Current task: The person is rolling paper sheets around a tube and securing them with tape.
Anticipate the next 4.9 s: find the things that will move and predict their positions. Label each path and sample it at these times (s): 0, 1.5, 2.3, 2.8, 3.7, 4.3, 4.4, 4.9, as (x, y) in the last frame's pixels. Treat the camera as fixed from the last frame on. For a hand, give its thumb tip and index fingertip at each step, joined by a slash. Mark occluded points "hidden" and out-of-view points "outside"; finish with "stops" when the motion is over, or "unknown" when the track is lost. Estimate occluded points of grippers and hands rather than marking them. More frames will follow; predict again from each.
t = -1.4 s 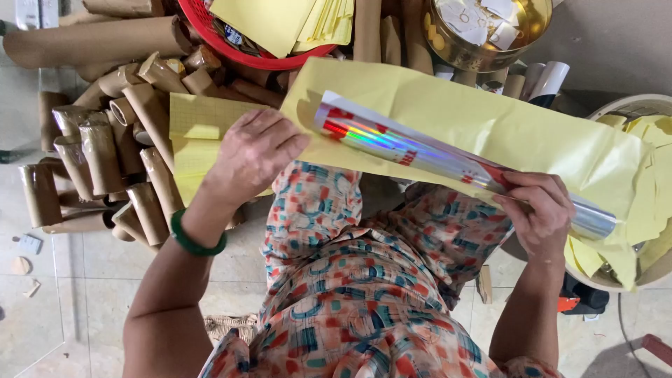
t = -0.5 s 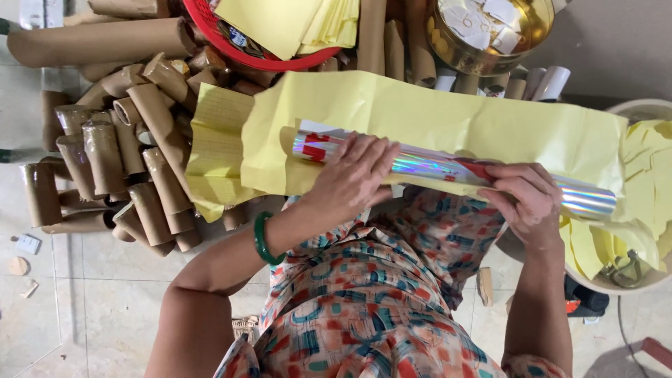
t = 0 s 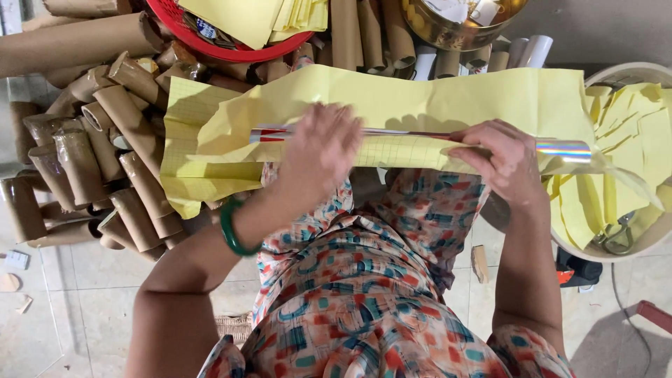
long yellow wrapping sheet: (410, 121) (409, 125) (402, 134) (395, 133) (471, 21) outside outside outside
left hand: (363, 151)/(364, 130) (341, 169)/(335, 122) (330, 157)/(321, 125) (330, 130)/(343, 109) (412, 65)/(414, 18) outside outside outside
right hand: (452, 153)/(465, 147) (412, 152)/(413, 130) (441, 172)/(471, 142) (428, 139)/(449, 125) (527, 2)/outside (379, 49)/(401, 42) (367, 91)/(397, 64) (461, 28)/outside

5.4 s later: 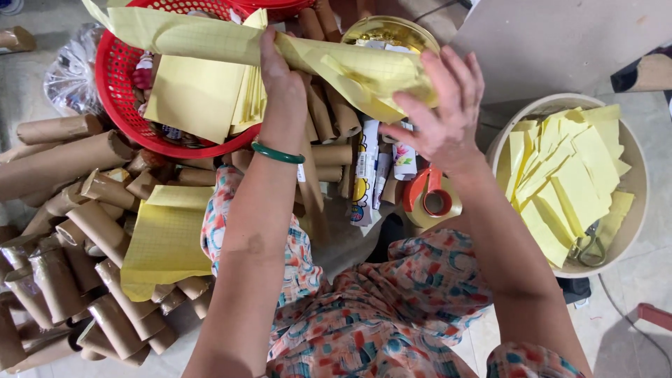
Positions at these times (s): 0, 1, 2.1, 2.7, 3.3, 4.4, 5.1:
long yellow wrapping sheet: (262, 50) (332, 59) (267, 38) (273, 45) (273, 41) (310, 55) (319, 81)
left hand: (268, 27)/(280, 32) (310, 16)/(319, 11) (282, 29)/(289, 20) (266, 19)/(274, 28) (278, 20)/(286, 24) (282, 27)/(298, 35) (291, 25)/(297, 33)
right hand: (378, 133)/(406, 92) (373, 112)/(397, 109) (407, 85)/(412, 86) (440, 99)/(436, 100) (400, 84)/(404, 84) (369, 113)/(381, 88) (353, 123)/(352, 112)

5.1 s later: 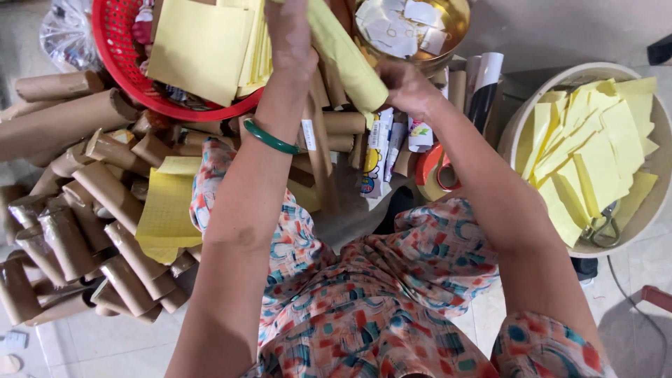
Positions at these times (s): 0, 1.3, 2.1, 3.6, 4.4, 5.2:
long yellow wrapping sheet: (336, 47) hidden (428, 31) (443, 60) (404, 82) (395, 89)
long cardboard tube with white label: (317, 136) (352, 126) (355, 143) (364, 162) (361, 152) (356, 162)
right hand: (370, 97)/(369, 84) (350, 130)/(350, 85) (353, 155)/(354, 115) (434, 106)/(445, 12) (424, 93)/(422, 81) (433, 80)/(440, 67)

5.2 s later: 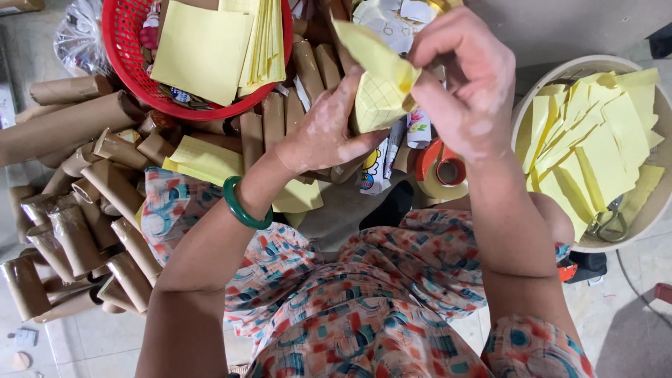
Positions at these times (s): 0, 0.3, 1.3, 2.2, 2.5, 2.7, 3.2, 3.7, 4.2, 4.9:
long yellow wrapping sheet: (380, 84) (364, 73) (372, 113) (382, 112) (398, 110) (403, 109) (419, 127) (449, 142) (421, 129) (335, 136)
long cardboard tube with white label: (349, 160) (350, 157) (352, 158) (360, 154) (373, 143) (377, 142) (394, 146) (410, 159) (386, 165) (337, 163)
orange tape dispenser with clear tape: (441, 169) (441, 169) (441, 169) (441, 169) (441, 169) (441, 169) (441, 169) (446, 161) (449, 155) (386, 106)
left hand: (376, 134)/(375, 69) (380, 123)/(361, 67) (373, 145)/(356, 88) (376, 141)/(374, 107) (384, 143)/(383, 121) (388, 145)/(392, 113) (400, 158)/(404, 140) (402, 169)/(420, 153) (389, 157)/(392, 139) (335, 139)/(340, 112)
right hand: (414, 74)/(419, 59) (404, 95)/(394, 87) (387, 109)/(390, 102) (368, 147)/(393, 122) (390, 142)/(412, 113) (395, 133)/(409, 127) (435, 102)/(431, 98) (406, 165)/(444, 146) (419, 157)/(457, 141) (425, 127)/(427, 92)

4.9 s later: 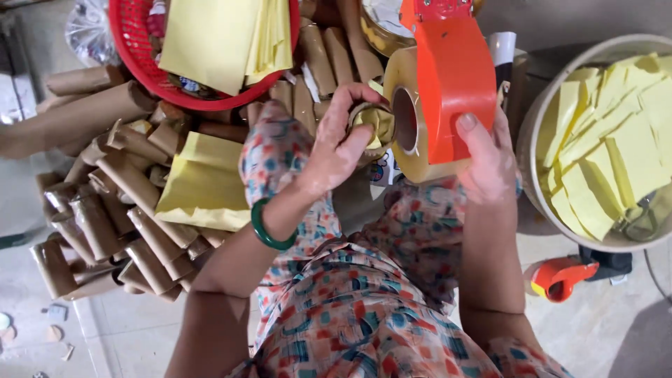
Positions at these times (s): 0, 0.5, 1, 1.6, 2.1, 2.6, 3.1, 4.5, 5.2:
long yellow wrapping sheet: (373, 126) (372, 150) (389, 149) stops
long cardboard tube with white label: (370, 153) (364, 167) (368, 156) stops
orange tape dispenser with clear tape: (443, 94) (391, 42) (370, 22) (354, 38) (365, 38) (372, 25) (377, 30) (384, 39) (384, 36)
stack of yellow grid sheets: (270, 37) (270, 37) (270, 37) (256, 14) (257, 13) (260, 10) outside outside outside
folded plain yellow sheet: (208, 40) (208, 40) (208, 40) (208, 40) (208, 40) (208, 40) (208, 40) (211, 47) (293, 5)
left hand: (366, 129)/(373, 101) (382, 154)/(370, 121) (316, 46)/(271, 9) (305, 60)/(242, 36) (289, 58)/(253, 30) (258, 78)/(257, 48) (261, 49)/(254, 33) (283, 57)/(273, 56) (372, 89)/(380, 58)
right hand: (461, 117)/(463, 80) (422, 74)/(413, 39) (394, 62)/(408, 21) (385, 61)/(394, 37) (397, 67)/(409, 42) (399, 65)/(408, 40) (403, 68)/(411, 44) (425, 61)/(433, 36) (422, 61)/(432, 34)

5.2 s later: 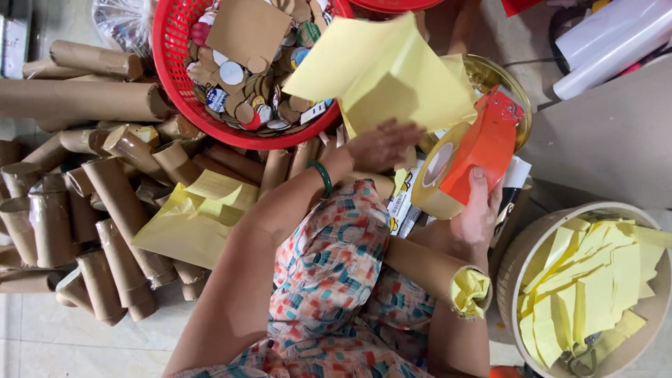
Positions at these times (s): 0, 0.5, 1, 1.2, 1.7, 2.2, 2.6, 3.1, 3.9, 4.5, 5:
orange tape dispenser with clear tape: (472, 155) (475, 154) (478, 155) (477, 153) (486, 152) (495, 150) (499, 153) (497, 153) (490, 152) (486, 152) (488, 159)
folded plain yellow sheet: (373, 71) (379, 78) (362, 66) (363, 66) (375, 73) (449, 42) (423, 80) (384, 120) (383, 159) stops
left hand: (406, 161)/(423, 137) (413, 161)/(430, 127) (395, 139)/(406, 100) (401, 132)/(405, 104) (388, 106)/(381, 45) (431, 77)/(442, 59) (398, 148)/(409, 122) (395, 133)/(407, 116) (303, 94)/(306, 76) (312, 97)/(305, 88) (324, 118)/(318, 113)
right hand: (479, 172)/(490, 149) (481, 173)/(492, 151) (485, 174)/(491, 154) (485, 171)/(488, 155) (494, 169)/(504, 154) (498, 171)/(508, 152) (506, 173)/(506, 155) (507, 172)/(505, 156) (503, 171)/(503, 155) stops

